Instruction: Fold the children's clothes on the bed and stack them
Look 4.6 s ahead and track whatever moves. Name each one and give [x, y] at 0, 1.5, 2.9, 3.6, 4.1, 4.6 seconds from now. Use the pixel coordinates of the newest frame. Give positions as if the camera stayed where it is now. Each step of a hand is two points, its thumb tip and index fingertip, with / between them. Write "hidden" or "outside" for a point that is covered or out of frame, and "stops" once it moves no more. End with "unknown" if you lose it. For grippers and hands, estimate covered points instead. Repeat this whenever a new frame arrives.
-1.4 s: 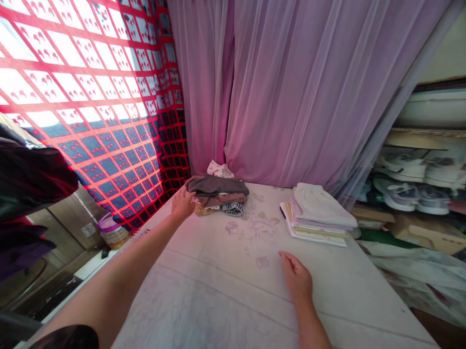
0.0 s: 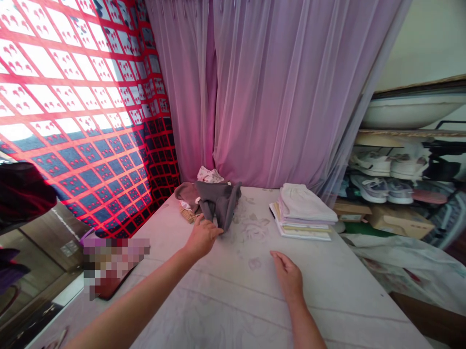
gray children's leggings with cream cuffs: [217, 202] [255, 254] [264, 262] [258, 266] [269, 271] [274, 276]
left hand: [216, 233]/[224, 233] [209, 279]/[211, 283] [238, 205]/[239, 191] [195, 252]/[198, 243] [186, 232]/[188, 225] [199, 215]/[197, 217]
right hand: [276, 255]/[271, 253] [320, 268]/[335, 264] [331, 277]/[333, 276] [329, 279]/[338, 276] [369, 307]/[364, 305] [338, 273]/[344, 280]

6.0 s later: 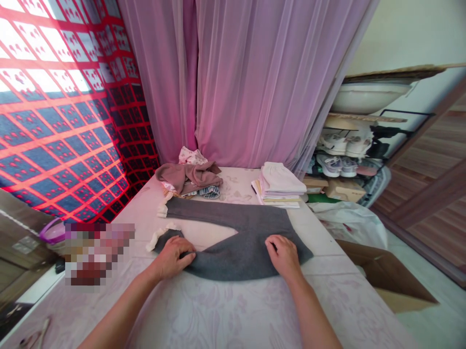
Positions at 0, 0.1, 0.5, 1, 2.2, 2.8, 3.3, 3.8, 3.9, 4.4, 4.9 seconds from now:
gray children's leggings with cream cuffs: [244, 238] [243, 239] [238, 244] [237, 245] [236, 244] [235, 245] [238, 242] stops
left hand: [194, 254]/[193, 258] [195, 247]/[189, 254] [172, 218]/[177, 212] [167, 216]/[171, 213] [159, 224]/[164, 224] [193, 227]/[194, 217] [197, 216]/[191, 206] stops
right hand: [267, 241]/[265, 244] [262, 236]/[259, 236] [240, 230]/[238, 229] [241, 229]/[239, 229] [244, 234]/[239, 235] [244, 236]/[237, 235] [233, 216]/[231, 210] [249, 216]/[249, 211] [260, 218]/[261, 211] [264, 222]/[265, 214] [278, 244]/[278, 238]

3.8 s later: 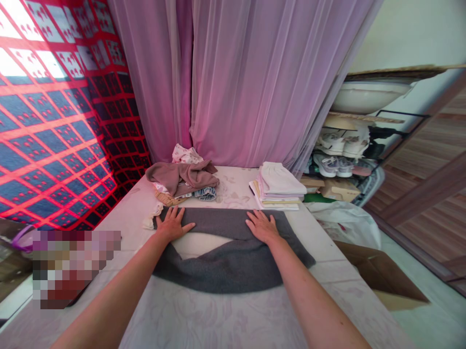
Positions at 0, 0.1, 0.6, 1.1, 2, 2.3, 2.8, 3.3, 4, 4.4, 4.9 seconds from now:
right hand: [248, 220]/[248, 213] [259, 221]/[260, 214] [264, 225]/[265, 217] [279, 250]/[278, 242] [278, 251]/[278, 244] [278, 250]/[278, 244] [279, 251]/[278, 244] [279, 250]/[277, 243] [245, 243]/[240, 237] [237, 234]/[233, 229] [241, 219]/[236, 217]

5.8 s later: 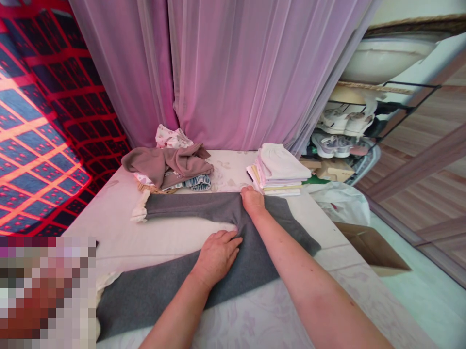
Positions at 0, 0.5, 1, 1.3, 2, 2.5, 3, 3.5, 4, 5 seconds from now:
gray children's leggings with cream cuffs: [244, 240] [244, 243] [243, 246] [240, 245] [241, 239] [244, 237] [247, 237] [248, 235] [253, 235] [240, 245]
left hand: [236, 250]/[242, 242] [235, 250]/[243, 240] [237, 251]/[245, 244] [230, 237]/[231, 236] [232, 245]/[233, 245] [244, 225]/[241, 234] [237, 225]/[236, 223] [234, 225]/[239, 215] [244, 223]/[247, 217] [189, 248]/[190, 245]
right hand: [242, 193]/[241, 193] [252, 222]/[241, 220] [246, 225]/[244, 229] [252, 222]/[250, 224] [288, 219]/[291, 222] [295, 215]/[293, 208] [303, 224]/[295, 208] [313, 213]/[307, 201] [298, 217]/[292, 195] [281, 213]/[273, 210]

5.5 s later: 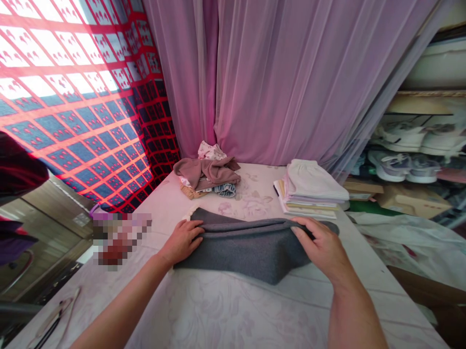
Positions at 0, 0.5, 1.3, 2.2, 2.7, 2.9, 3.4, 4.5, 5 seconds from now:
gray children's leggings with cream cuffs: [250, 247] [253, 227] [248, 247] [250, 250] [253, 249] [253, 249] [252, 248] [254, 247] [257, 251]
left hand: [201, 237]/[205, 234] [192, 205]/[198, 200] [168, 233]/[176, 233] [246, 260]/[247, 257] [252, 261]/[251, 237] [252, 261]/[252, 236] [252, 261]/[251, 236] [255, 257]/[247, 230] [262, 270]/[258, 242]
right hand: [295, 227]/[289, 222] [298, 221]/[295, 215] [303, 239]/[301, 245] [320, 247]/[321, 258] [330, 244]/[321, 260] [328, 244]/[321, 258] [329, 244]/[322, 257] [338, 239]/[328, 233] [283, 247]/[282, 236]

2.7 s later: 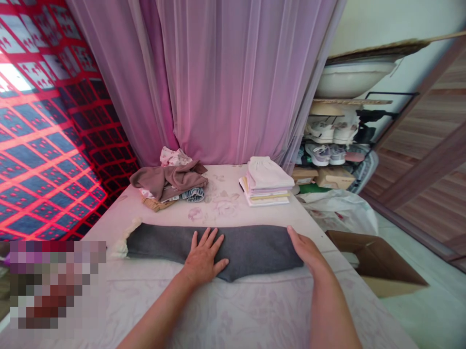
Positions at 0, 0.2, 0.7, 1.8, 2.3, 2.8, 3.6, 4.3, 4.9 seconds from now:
left hand: [226, 261]/[223, 237] [226, 261]/[224, 236] [227, 261]/[223, 236] [229, 256]/[219, 231] [236, 266]/[230, 240] [236, 265]/[229, 239] [246, 264]/[253, 253] [256, 279]/[264, 277] [262, 279]/[265, 277]
right hand: [286, 226]/[282, 241] [284, 226]/[281, 240] [284, 226]/[282, 239] [289, 220]/[283, 217] [252, 238]/[251, 229] [279, 240]/[291, 231] [313, 287]/[288, 274] [259, 235]/[259, 233] [244, 227]/[244, 225]

